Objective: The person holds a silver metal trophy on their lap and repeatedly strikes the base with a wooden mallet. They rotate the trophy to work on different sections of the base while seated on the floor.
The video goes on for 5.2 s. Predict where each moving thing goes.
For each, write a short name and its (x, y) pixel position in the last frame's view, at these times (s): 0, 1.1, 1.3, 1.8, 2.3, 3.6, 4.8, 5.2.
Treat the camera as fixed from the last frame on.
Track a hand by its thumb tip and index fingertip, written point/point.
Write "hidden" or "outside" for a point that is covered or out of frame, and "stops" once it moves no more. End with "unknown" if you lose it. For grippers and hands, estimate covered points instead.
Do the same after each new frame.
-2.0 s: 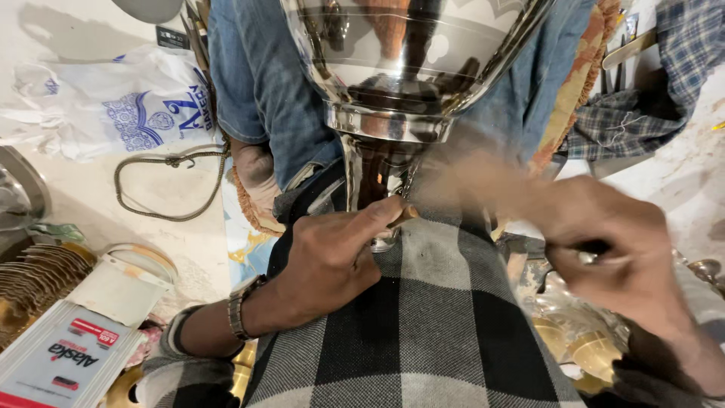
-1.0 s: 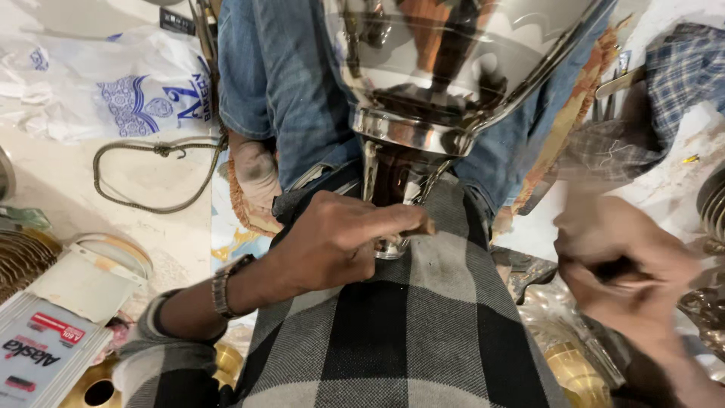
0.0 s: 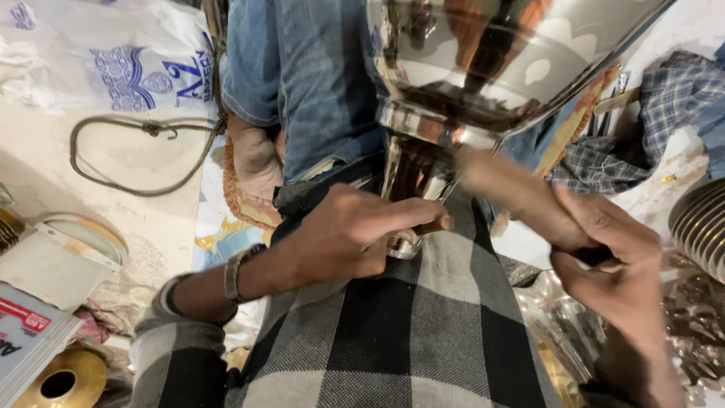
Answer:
silver metal trophy: (464, 70) (478, 64) (478, 62) (479, 56) (489, 52) (493, 46) (485, 41) (462, 71)
wooden mallet stick: (530, 204) (539, 210) (526, 203) (571, 187) (605, 230) (703, 166) (493, 174) (615, 122)
small metal chisel: (433, 224) (417, 218) (410, 218) (421, 215) (433, 230) (417, 214) (387, 215) (370, 156)
left hand: (384, 233)/(439, 211) (380, 230)/(422, 199) (382, 247)/(413, 199) (383, 224)/(429, 199) (373, 230)/(436, 215) (383, 205)/(427, 205) (367, 211)/(389, 199) (376, 178)/(382, 138)
right hand: (560, 246)/(562, 194) (613, 262)/(590, 187) (605, 258)/(573, 175) (609, 260)/(605, 176) (606, 268)/(620, 223) (623, 263)/(610, 195) (606, 215)/(531, 148) (530, 206)/(552, 181)

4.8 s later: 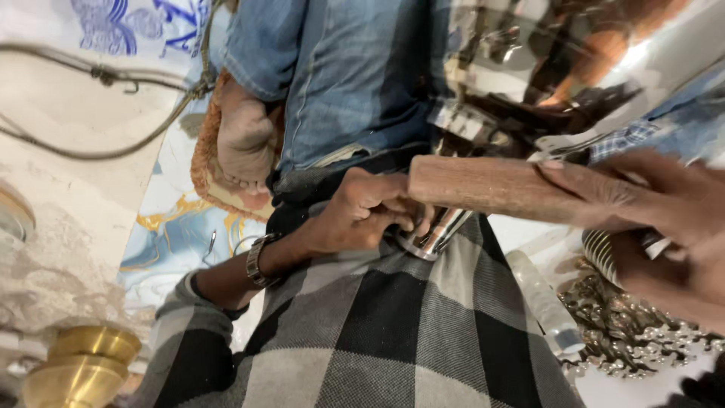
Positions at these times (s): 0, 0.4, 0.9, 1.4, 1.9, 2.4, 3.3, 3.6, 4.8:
silver metal trophy: (527, 74) (505, 95) (505, 95) (497, 107) (497, 103) (497, 100) (503, 102) (508, 103) (491, 100)
wooden mallet stick: (521, 190) (625, 163) (502, 208) (508, 204) (567, 206) (585, 243) (492, 281) (501, 324) (498, 257)
small metal chisel: (421, 215) (447, 163) (512, 183) (498, 204) (491, 208) (495, 220) (474, 262) (473, 270) (492, 233)
left hand: (396, 209)/(431, 201) (446, 183)/(465, 149) (490, 189)/(533, 184) (446, 194)/(507, 189) (434, 198)/(507, 193) (443, 203)/(505, 207) (450, 235)/(489, 264) (463, 245)/(493, 272) (457, 203)/(503, 219)
right hand: (607, 235)/(567, 175) (542, 220)/(569, 203) (472, 228)/(484, 226) (479, 223)/(495, 217) (512, 233)/(526, 229) (524, 247)/(538, 244) (489, 260)/(506, 265) (497, 257)/(507, 259) (480, 249)/(492, 251)

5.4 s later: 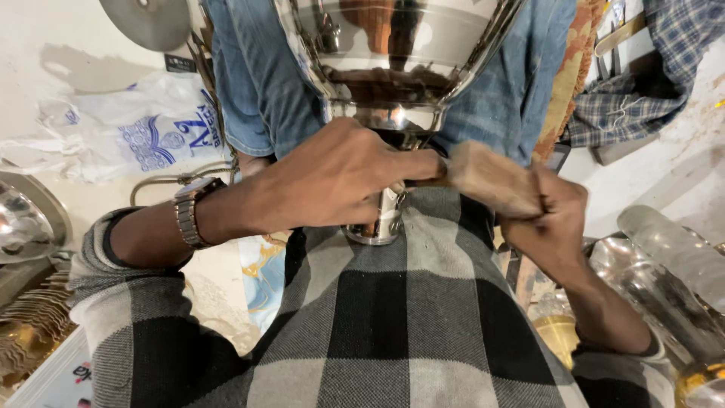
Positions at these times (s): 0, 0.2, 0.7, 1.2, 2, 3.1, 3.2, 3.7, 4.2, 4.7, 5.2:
silver metal trophy: (391, 62) (390, 59) (390, 45) (391, 52) (393, 62) (397, 52) (398, 49) (394, 6) (392, 23) (386, 6) (386, 5)
wooden mallet stick: (496, 181) (500, 168) (563, 95) (493, 122) (528, 255) (577, 186) (548, 159) (479, 74) (417, 99) (389, 80) (454, 72)
small metal chisel: (428, 181) (417, 177) (402, 161) (440, 149) (443, 219) (445, 177) (442, 166) (396, 132) (390, 140) (384, 147) (378, 153)
left hand: (381, 175)/(435, 164) (373, 172)/(427, 158) (362, 188)/(399, 139) (389, 156)/(438, 135) (412, 198)/(462, 208) (374, 162)/(441, 155) (375, 162)/(435, 146) (364, 179)/(377, 118) (352, 155)/(361, 136) (354, 169)/(352, 146) (349, 169)/(366, 137)
right hand: (507, 194)/(517, 186) (537, 193)/(538, 180) (536, 161)/(536, 153) (477, 165)/(484, 155) (486, 203)/(511, 193) (520, 177)/(538, 171) (538, 173)/(550, 166) (547, 114)/(548, 90) (517, 101)/(502, 58) (527, 105)/(494, 48) (532, 119)/(520, 87)

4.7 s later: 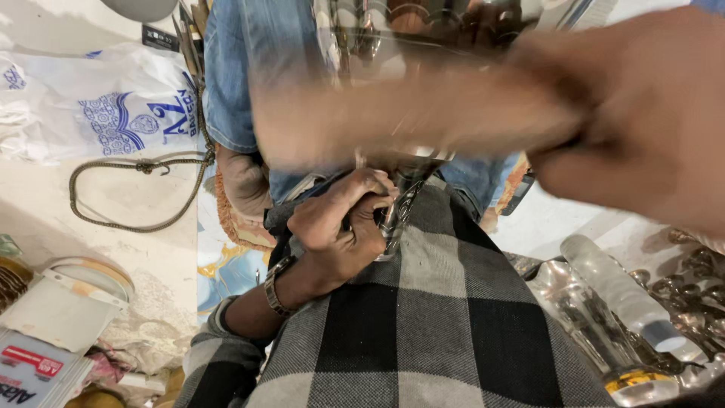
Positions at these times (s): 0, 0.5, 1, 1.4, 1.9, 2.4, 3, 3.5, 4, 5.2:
silver metal trophy: (428, 48) (428, 47) (424, 81) (426, 80) (420, 74) (414, 38) (414, 48) (411, 39) (417, 57) (421, 82)
wooden mallet stick: (419, 116) (469, 113) (558, 253) (553, 245) (538, 143) (438, 100) (394, 129) (466, 105) (459, 121) (538, 217)
small metal chisel: (406, 178) (397, 182) (452, 226) (445, 228) (401, 176) (367, 174) (356, 183) (371, 175) (386, 182) (459, 169)
left hand: (369, 193)/(375, 172) (363, 192)/(390, 165) (400, 193)/(457, 210) (396, 194)/(448, 206) (382, 201)/(405, 167) (357, 179)/(368, 169) (350, 181)/(354, 170) (357, 178)/(372, 156) (360, 188)/(381, 162) (406, 179)/(458, 151)
right hand: (546, 162)/(523, 107) (533, 167)/(526, 138) (485, 212)/(505, 207) (502, 215)/(511, 226) (546, 180)/(543, 157) (546, 151)/(533, 111) (514, 145)/(498, 100) (544, 154)/(543, 128) (549, 132)/(541, 111) (484, 222)/(498, 209)

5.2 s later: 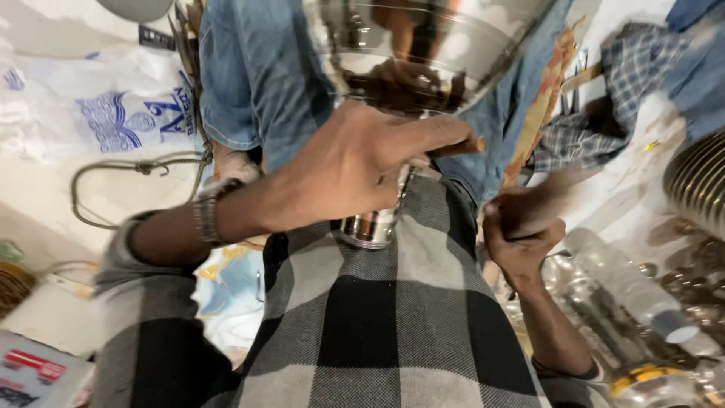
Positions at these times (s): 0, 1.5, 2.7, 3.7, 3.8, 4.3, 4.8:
silver metal trophy: (417, 59) (411, 82) (420, 59) (410, 31) (411, 32) (393, 47) (390, 91)
wooden mallet stick: (542, 202) (497, 215) (513, 178) (560, 101) (498, 114) (512, 6) (419, 35)
small metal chisel: (459, 147) (448, 183) (433, 164) (392, 143) (389, 143) (359, 134) (348, 141)
left hand: (405, 161)/(457, 128) (390, 166)/(448, 157) (378, 157)/(435, 143) (359, 148)/(393, 117) (366, 152)/(389, 121) (343, 149)/(360, 122) (344, 152)/(348, 130)
right hand: (487, 210)/(501, 196) (481, 238)/(513, 217) (533, 219)/(544, 191) (587, 185)/(551, 113) (580, 173)/(551, 97) (578, 119)/(504, 60) (505, 90)/(413, 31)

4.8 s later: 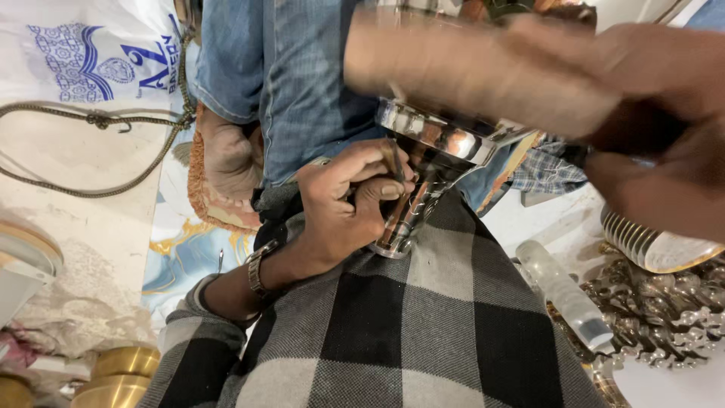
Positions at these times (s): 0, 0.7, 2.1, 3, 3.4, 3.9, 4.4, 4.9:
silver metal trophy: (451, 122) (449, 129) (458, 109) (483, 71) (479, 75) (470, 49) (446, 94) (443, 105)
wooden mallet stick: (498, 79) (478, 82) (510, 107) (579, 158) (535, 201) (548, 132) (488, 36) (483, 60)
small metal chisel: (395, 162) (394, 170) (398, 155) (436, 169) (431, 191) (418, 174) (375, 163) (393, 165)
left hand: (387, 170)/(401, 152) (386, 180)/(399, 160) (396, 164)/(410, 133) (394, 186)/(440, 144) (404, 202)/(453, 169) (385, 174)/(420, 160) (371, 171)/(382, 151) (385, 169)/(399, 139)
right hand: (564, 151)/(498, 77) (545, 151)/(480, 89) (554, 190)/(557, 122) (606, 241)/(593, 188) (587, 249)/(585, 212) (601, 220)/(595, 171) (573, 123)/(504, 73) (556, 137)/(467, 73)

